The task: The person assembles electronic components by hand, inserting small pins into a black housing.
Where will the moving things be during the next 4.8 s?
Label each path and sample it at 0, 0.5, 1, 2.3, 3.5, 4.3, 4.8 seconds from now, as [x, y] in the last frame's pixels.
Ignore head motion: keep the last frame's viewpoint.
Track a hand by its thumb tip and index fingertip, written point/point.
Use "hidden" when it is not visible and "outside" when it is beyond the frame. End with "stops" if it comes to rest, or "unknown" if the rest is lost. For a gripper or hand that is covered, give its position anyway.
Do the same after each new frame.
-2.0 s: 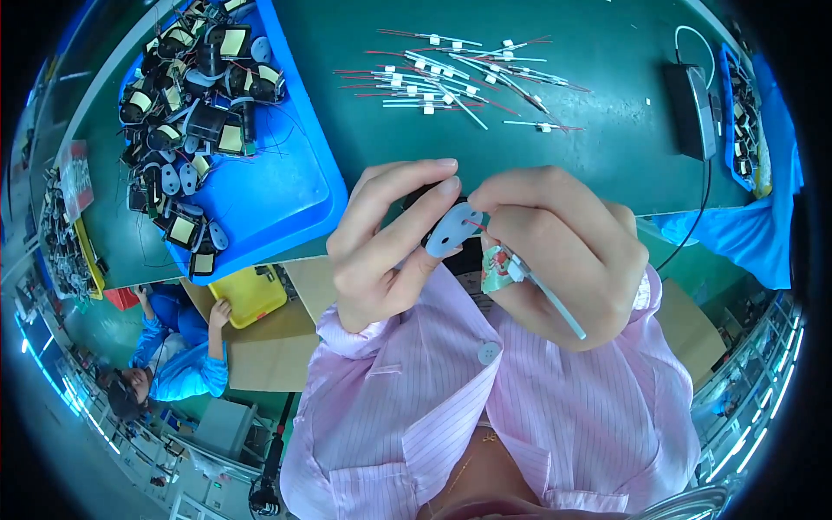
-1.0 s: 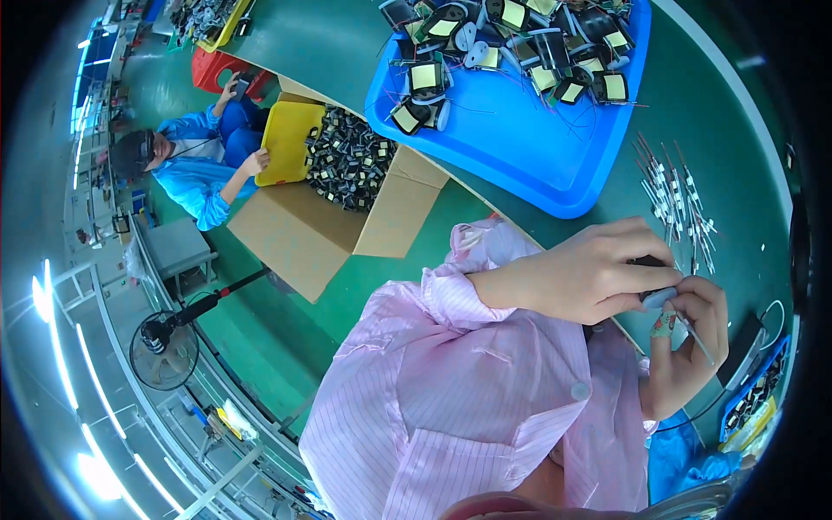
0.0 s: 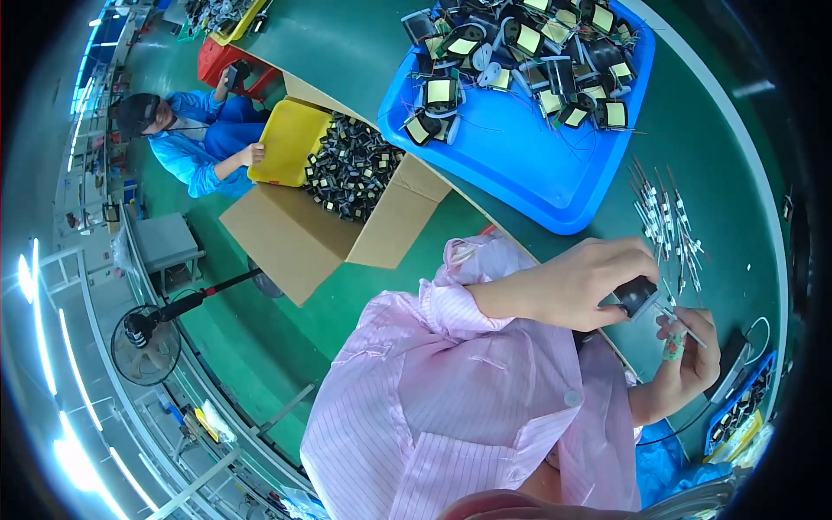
black housing with grey oval cap: [636, 295] [639, 284] [653, 266] [645, 287] [646, 268] [638, 270] [640, 277]
white pin with red wire: [673, 316] [665, 307] [670, 289] [663, 306] hidden hidden hidden
left hand: [618, 319]/[654, 282] [635, 301]/[658, 274] [647, 287]/[664, 263] [641, 301]/[652, 276] [582, 424]/outside [585, 414]/[536, 518] [646, 328]/[675, 284]
right hand: [669, 322]/[679, 309] [659, 308]/[665, 298] [672, 298]/[671, 279] [661, 317]/[664, 296] [663, 307]/[666, 290] [656, 319]/[658, 292] [653, 318]/[658, 304]

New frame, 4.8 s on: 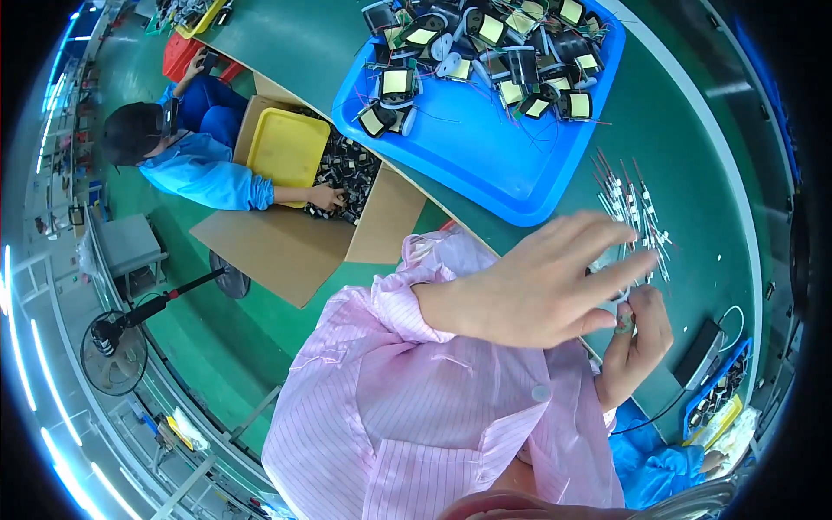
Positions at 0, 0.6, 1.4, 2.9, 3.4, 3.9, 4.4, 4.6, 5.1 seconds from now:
black housing with grey oval cap: [606, 269] [607, 295] [600, 301] [742, 144] [778, 227] stops
left hand: [614, 321]/[644, 276] [600, 313]/[619, 283] [596, 318]/[618, 288] [544, 186]/[546, 155] [542, 175]/[547, 126] [589, 238]/[604, 208] [598, 248]/[616, 221] stops
right hand: [621, 311]/[625, 296] [616, 317]/[625, 302] [614, 326]/[619, 305] [751, 130]/[752, 119] [621, 251]/[624, 208] [642, 239]/[641, 220] [637, 245]/[640, 235] [636, 243]/[641, 235] [628, 243]/[632, 233]

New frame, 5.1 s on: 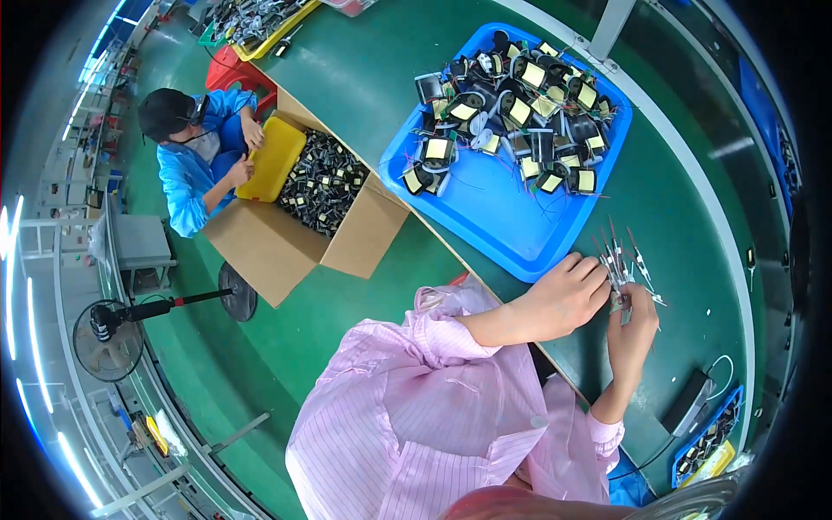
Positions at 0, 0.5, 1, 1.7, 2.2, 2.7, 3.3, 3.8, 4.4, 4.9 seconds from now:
black housing with grey oval cap: [416, 179] [416, 179] [416, 179] [416, 179] [416, 179] [416, 179] [506, 232] [584, 286] [587, 321] [582, 322]
white pin with red wire: hidden [626, 288] [641, 309] [633, 326] [629, 335] [629, 341] [630, 342] [634, 358] [627, 371] [638, 353]
left hand: [589, 303]/[604, 280] [599, 305]/[611, 281] [618, 307]/[625, 300] [612, 318]/[614, 314] [605, 331]/[608, 325] [601, 333]/[602, 325] [414, 166]/[410, 160] [576, 267]/[593, 249] [587, 331]/[596, 300] [574, 340]/[582, 311]
right hand: [621, 299]/[625, 291] [626, 299]/[633, 282] [643, 309]/[641, 298] [636, 327]/[635, 318] [610, 335]/[616, 325] [608, 337]/[617, 329] [609, 337]/[613, 333] [620, 363]/[615, 357] [604, 367]/[610, 358] [608, 348]/[626, 337]

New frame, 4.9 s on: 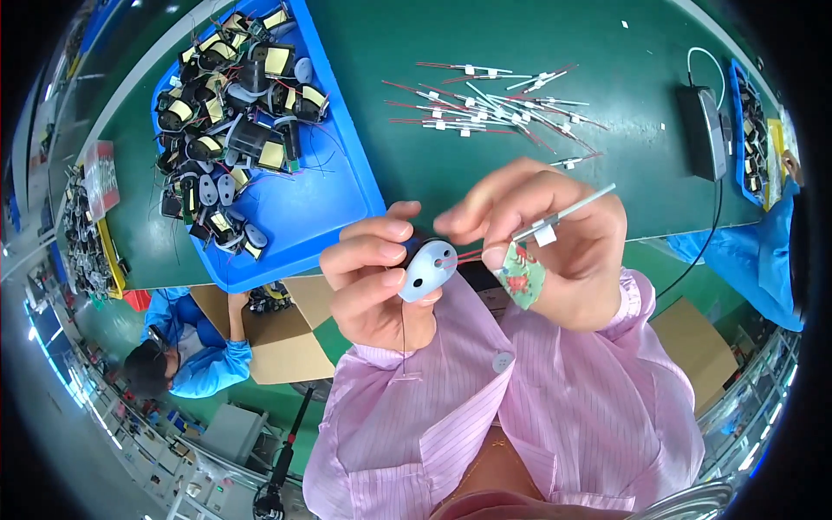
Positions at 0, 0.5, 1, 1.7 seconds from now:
black housing with grey oval cap: [425, 266] [417, 284] [421, 290] [423, 292]
white pin with red wire: [542, 229] [537, 286] [536, 276] [516, 314]
left hand: [435, 296]/[395, 276] [439, 310]/[381, 308] [447, 315]/[388, 316] [443, 320]/[391, 320]
right hand: [486, 266]/[491, 238] [482, 305]/[488, 281] [483, 294]/[489, 276] [471, 314]/[478, 284]

